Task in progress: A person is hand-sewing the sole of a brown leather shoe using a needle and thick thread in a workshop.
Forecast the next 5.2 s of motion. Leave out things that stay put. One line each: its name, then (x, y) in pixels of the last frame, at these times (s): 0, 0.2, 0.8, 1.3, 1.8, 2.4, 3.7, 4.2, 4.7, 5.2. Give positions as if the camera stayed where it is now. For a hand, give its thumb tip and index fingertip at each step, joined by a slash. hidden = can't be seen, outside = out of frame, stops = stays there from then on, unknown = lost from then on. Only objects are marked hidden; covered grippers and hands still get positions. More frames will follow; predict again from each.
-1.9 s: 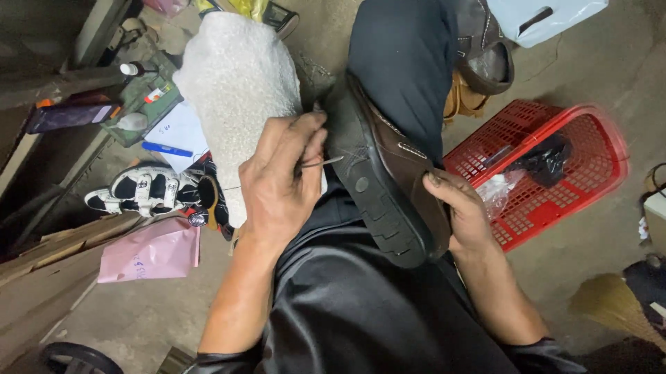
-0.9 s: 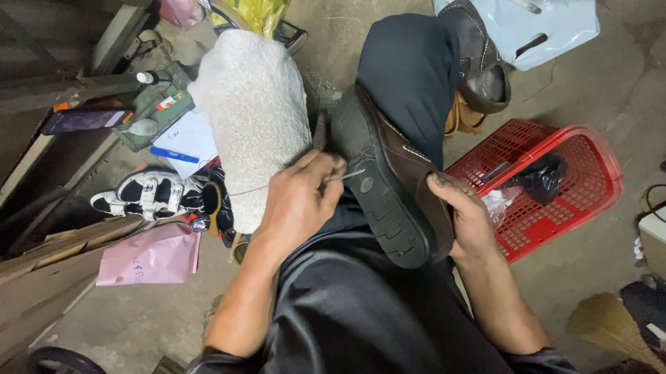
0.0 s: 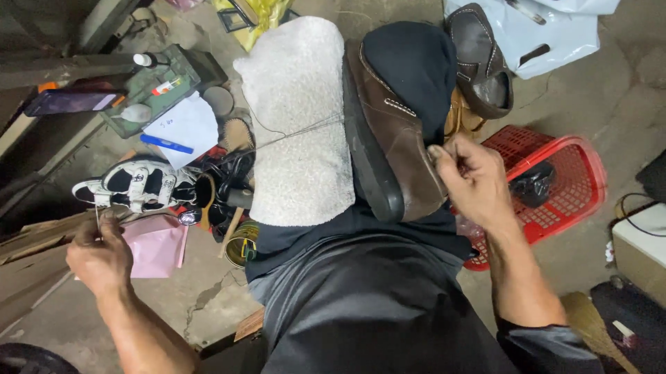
brown leather shoe with black sole: (389, 140) (389, 139) (389, 139) (389, 139) (389, 139) (352, 144) (316, 168) (191, 189) (189, 179) (296, 186)
sewing awl needle: (98, 220) (82, 222) (195, 181) (337, 129) (355, 136) (316, 148) (234, 215) (239, 165) (129, 201) (207, 192)
thick dark thread: (297, 132) (300, 136) (298, 129) (262, 139) (266, 144) (264, 136) stops
left hand: (103, 216)/(113, 230) (90, 220)/(95, 231) (140, 208)/(119, 187) (324, 138)/(343, 124) (342, 138)/(360, 122) (311, 156)/(324, 136) (263, 197)/(205, 147) (148, 194)/(205, 139) (128, 205)/(166, 156) (237, 212)/(222, 153)
right hand: (435, 151)/(455, 175) (505, 151)/(519, 176) (558, 111)/(530, 131) (534, 120)/(518, 134) (509, 136)/(500, 152) (369, 217)/(374, 174) (396, 183)/(380, 182) (215, 302)/(194, 246) (199, 284)/(185, 205) (299, 252)/(298, 230)

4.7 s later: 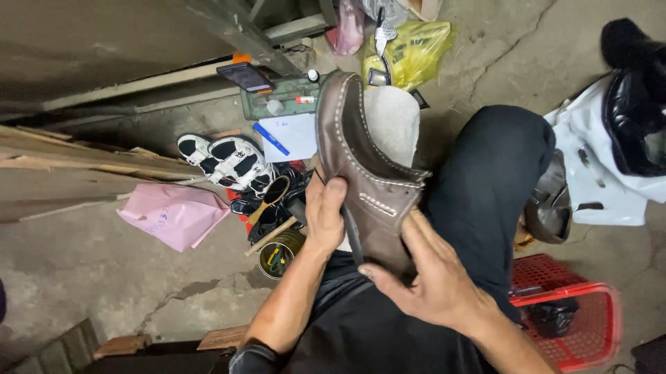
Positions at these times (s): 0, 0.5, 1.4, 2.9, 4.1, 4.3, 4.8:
brown leather shoe with black sole: (366, 182) (448, 225) (496, 229) (475, 244) stops
sewing awl needle: (318, 177) (383, 198) (502, 236) (455, 239) (450, 226) (443, 228) (443, 227)
thick dark thread: (352, 171) (352, 171) (352, 171) (352, 171) (323, 191) (317, 187) (327, 189)
left hand: (338, 181)/(350, 157) (421, 224)/(403, 174) (461, 253)/(495, 241) (423, 249)/(452, 236) (432, 234)/(450, 226) (426, 238)/(444, 228) (425, 239)/(444, 228)
right hand: (364, 267)/(380, 201) (437, 278)/(441, 259) (554, 260)/(513, 223) (487, 292)/(493, 288) (575, 276)/(563, 288) (572, 294)/(582, 277) (507, 279)/(505, 273)

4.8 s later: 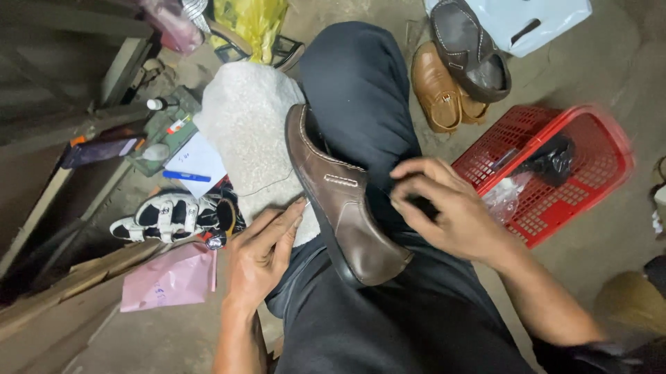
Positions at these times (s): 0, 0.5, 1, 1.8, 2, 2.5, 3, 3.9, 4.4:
brown leather shoe with black sole: (337, 199) (337, 199) (337, 199) (337, 199) (347, 200) (350, 190) stops
sewing awl needle: (304, 201) (307, 197) (310, 198) (309, 200) (310, 201) (308, 194) (305, 199) (306, 201) (269, 226)
thick dark thread: (265, 187) (265, 187) (270, 185) (266, 187) (266, 188) (268, 185) (268, 185) (268, 183) (278, 194)
left hand: (293, 223)/(303, 202) (295, 219)/(305, 201) (302, 217)/(313, 201) (299, 219)/(312, 206) (299, 219)/(313, 207) (295, 211)/(312, 204) (290, 215)/(309, 204) (297, 212)/(308, 206) (308, 222)/(268, 230)
right hand: (398, 207)/(396, 201) (453, 254)/(441, 253) (393, 200)/(381, 192) (408, 220)/(398, 212) (380, 227)/(365, 224) (370, 190)/(360, 181) (357, 197)/(348, 193) (381, 195)/(360, 189) (373, 199)/(361, 195)

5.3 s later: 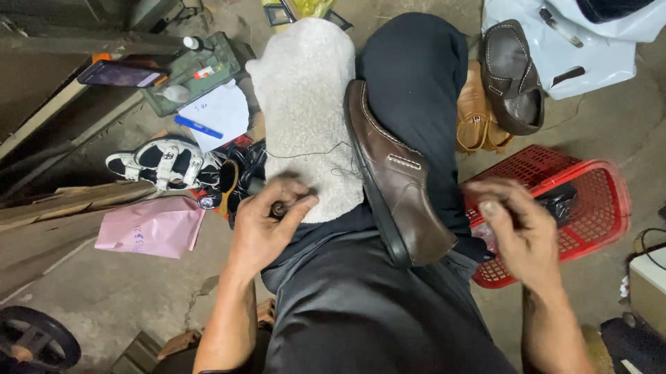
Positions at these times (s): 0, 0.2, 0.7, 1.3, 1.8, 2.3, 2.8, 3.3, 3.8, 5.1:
brown leather shoe with black sole: (395, 179) (390, 179) (388, 184) (387, 178) (392, 177) (391, 175) (395, 162) (397, 134) (393, 134) (391, 133)
sewing awl needle: (281, 209) (327, 189) (355, 296) (287, 203) (331, 216) (349, 208) (338, 185) (126, 271) hidden (334, 180)
thick dark thread: (310, 155) (301, 161) (301, 161) (306, 156) (296, 157) (296, 157) (276, 160) (318, 156) (312, 156) (277, 171)
left hand: (313, 203)/(304, 200) (343, 190)/(334, 154) (353, 252)/(338, 273) (306, 188)/(299, 187) (321, 208)/(345, 200) (341, 189)/(347, 180) (351, 171)/(355, 170) (60, 254)/(81, 280) (166, 207)/(169, 201) (337, 176)/(359, 147)
right hand: (486, 206)/(473, 191) (434, 224)/(425, 197) (400, 242)/(396, 196) (386, 210)/(380, 177) (415, 196)/(408, 203) (428, 200)/(425, 215) (423, 173)/(424, 196) (411, 149)/(439, 175) (430, 148)/(429, 163) (528, 140)/(519, 158)

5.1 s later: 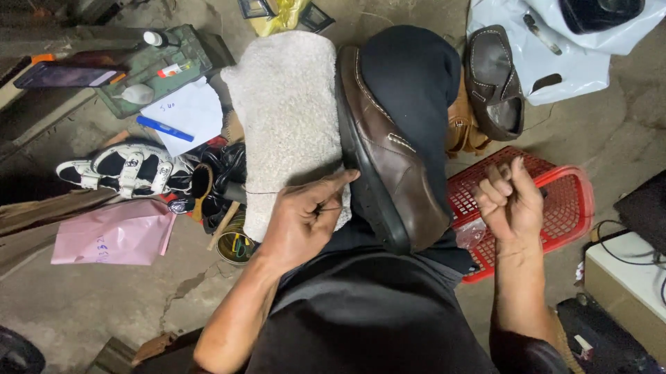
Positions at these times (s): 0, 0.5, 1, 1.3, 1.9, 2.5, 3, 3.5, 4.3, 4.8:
brown leather shoe with black sole: (389, 156) (389, 156) (408, 161) (405, 156) (407, 157) (401, 173) (402, 164) (401, 165) (400, 169) (386, 162)
sewing awl needle: (327, 209) (320, 213) (396, 250) (403, 229) (418, 187) (381, 193) (372, 186) (374, 190) (378, 184) (347, 168)
thick dark thread: (262, 192) (264, 199) (277, 197) (277, 197) (277, 197) (277, 197) (277, 197) (277, 197) (277, 197) hidden
left hand: (329, 204)/(353, 175) (337, 198)/(352, 172) (406, 228)/(425, 193) (329, 201)/(327, 171) (379, 219)/(407, 194) (347, 227)/(369, 199) (340, 226)/(358, 192) (334, 227)/(360, 197) (345, 216)/(373, 187) (330, 183)/(341, 169)
right hand: (516, 161)/(507, 179) (441, 224)/(431, 193) (460, 186)/(463, 209) (463, 182)/(469, 192) (468, 187)/(464, 194) (430, 206)/(440, 206) (432, 209)/(425, 193) (435, 210)/(429, 195) (424, 226)/(436, 228) (409, 218)/(405, 202)

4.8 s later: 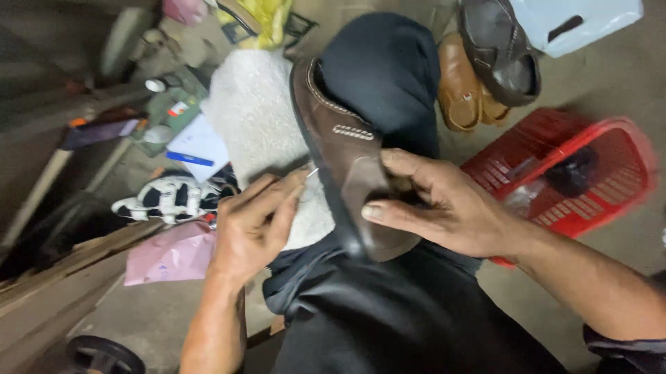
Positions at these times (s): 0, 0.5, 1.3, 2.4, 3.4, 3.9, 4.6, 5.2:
brown leather shoe with black sole: (349, 161) (290, 169) (290, 163) (342, 159) (346, 162) (348, 159) (346, 162) (346, 166)
sewing awl needle: (310, 173) hidden hidden (293, 166) (302, 162) (305, 172) (249, 213) (272, 194)
thick dark thread: hidden hidden hidden (303, 196) (302, 196) (313, 187) (293, 181) (308, 181)
left hand: (295, 191)/(304, 176) (249, 179)/(254, 165) (245, 177)/(250, 163) (281, 182)/(297, 169) (287, 174)/(302, 163) (295, 190)/(302, 186) (285, 210)/(253, 214) (262, 199)/(271, 224)
right hand: (367, 215)/(367, 199) (508, 109)/(538, 69) (395, 310)/(371, 300) (376, 158)/(367, 151) (345, 185)/(336, 160) (388, 176)/(354, 151) (387, 174)/(368, 166) (509, 164)/(506, 138)

